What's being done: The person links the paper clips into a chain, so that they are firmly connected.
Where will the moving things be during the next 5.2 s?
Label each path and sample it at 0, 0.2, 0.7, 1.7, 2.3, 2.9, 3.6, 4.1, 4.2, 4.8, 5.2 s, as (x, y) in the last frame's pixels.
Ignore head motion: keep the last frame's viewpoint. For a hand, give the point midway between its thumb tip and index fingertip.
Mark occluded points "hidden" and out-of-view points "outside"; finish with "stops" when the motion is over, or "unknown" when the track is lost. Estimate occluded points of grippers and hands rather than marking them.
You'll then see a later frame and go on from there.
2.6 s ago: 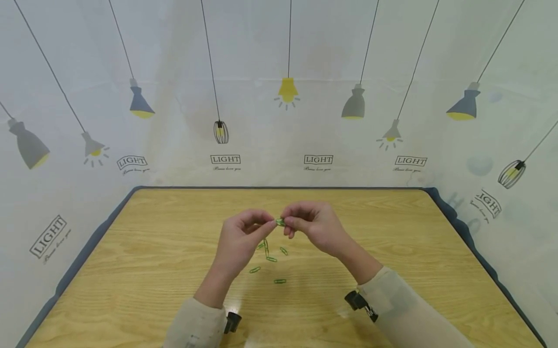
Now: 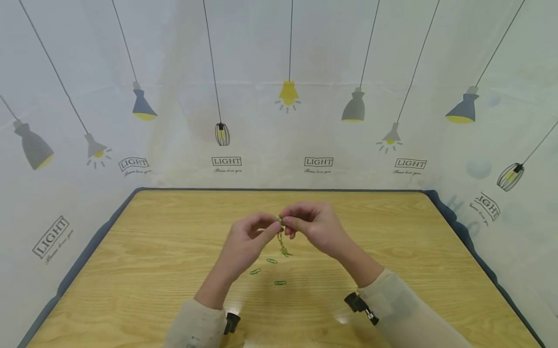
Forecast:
green paper clip chain: (281, 240) (276, 225) (269, 241) (275, 248) (266, 250) (266, 244) stops
green paper clip: (285, 252) (285, 252) (285, 252) (285, 252) (286, 250) (288, 230) (291, 209) (283, 219) (281, 221) stops
right hand: (282, 218) (281, 218) (282, 214) (283, 248) (285, 247) (288, 226) (293, 205) (285, 216) stops

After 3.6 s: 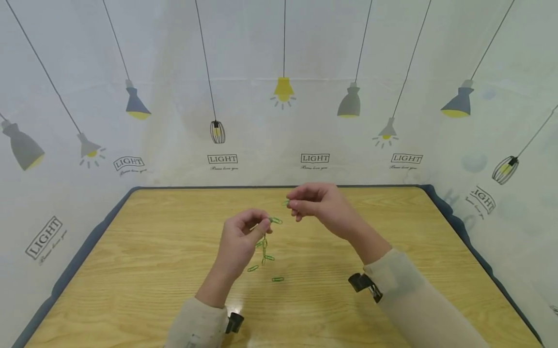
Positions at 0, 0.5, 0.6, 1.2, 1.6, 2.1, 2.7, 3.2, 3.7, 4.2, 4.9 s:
green paper clip: (287, 203) (278, 213) (276, 215) (276, 219) (276, 219) (276, 216) stops
right hand: (289, 201) (281, 212) (281, 213) (280, 215) (280, 216) (281, 212) (275, 211) (275, 213) (276, 215) (277, 216) (281, 226)

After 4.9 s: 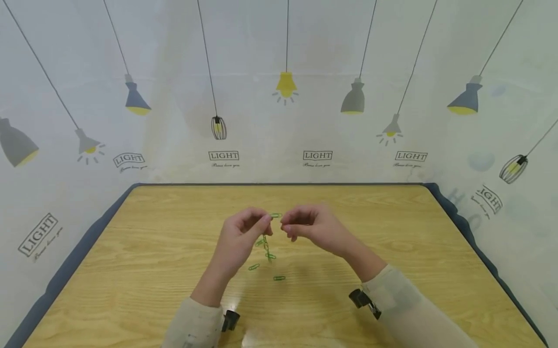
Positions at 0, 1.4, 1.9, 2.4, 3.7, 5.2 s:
green paper clip: (279, 278) (279, 284) (279, 283) (288, 257) (286, 212) (281, 218)
right hand: (283, 225) (282, 277) (284, 277) (289, 254) (289, 207) (283, 212)

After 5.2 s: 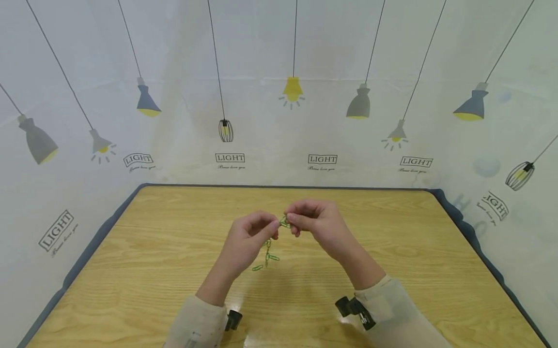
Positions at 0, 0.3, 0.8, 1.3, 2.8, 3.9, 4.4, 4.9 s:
green paper clip: (274, 257) (274, 257) (274, 257) (274, 257) (274, 257) (289, 237) (287, 219) (287, 214)
right hand: (287, 214) (289, 213) (291, 210) (284, 216) (273, 253) (283, 233) (290, 214) (289, 210)

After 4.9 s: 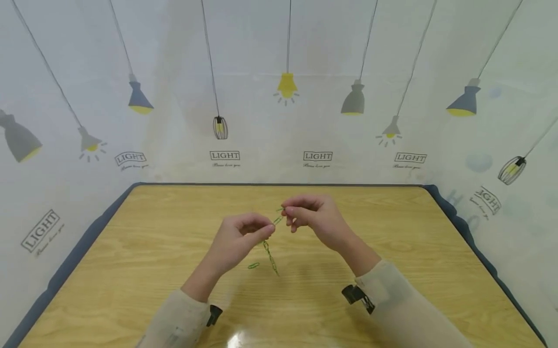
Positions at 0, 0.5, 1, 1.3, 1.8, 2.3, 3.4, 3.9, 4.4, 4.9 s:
green paper clip chain: (269, 252) (262, 251) (259, 252) (267, 252) (257, 252) (256, 251) (260, 244) (252, 242) stops
green paper clip: (282, 210) (280, 222) (279, 225) (280, 226) (281, 225) (280, 219) (270, 209) (267, 207) hidden hidden
left hand: (276, 225) (277, 227) (279, 229) (279, 227) (276, 226) (274, 226) (268, 212) (264, 210) stops
right hand: (285, 206) (281, 217) (280, 220) (280, 221) (282, 219) (282, 213) (274, 205) (263, 222) (257, 258) (257, 262)

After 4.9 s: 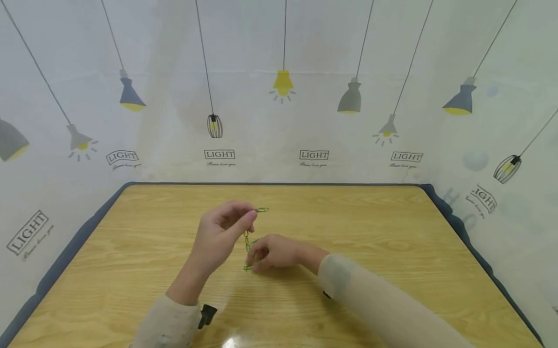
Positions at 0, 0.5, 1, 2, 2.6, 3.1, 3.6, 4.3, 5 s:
green paper clip chain: (248, 242) (248, 242) (243, 246) (241, 244) (247, 247) (258, 252) (257, 256) stops
green paper clip: (248, 268) (251, 274) (253, 271) (263, 253) (279, 216) (275, 212) (272, 219) (275, 223) (277, 219)
left hand: (257, 213) (257, 214) (254, 212) (249, 211) (256, 215) (267, 222) stops
right hand: (252, 263) (256, 265) (258, 262) (266, 248) (274, 214) (278, 208) (274, 212) (277, 216) (281, 212)

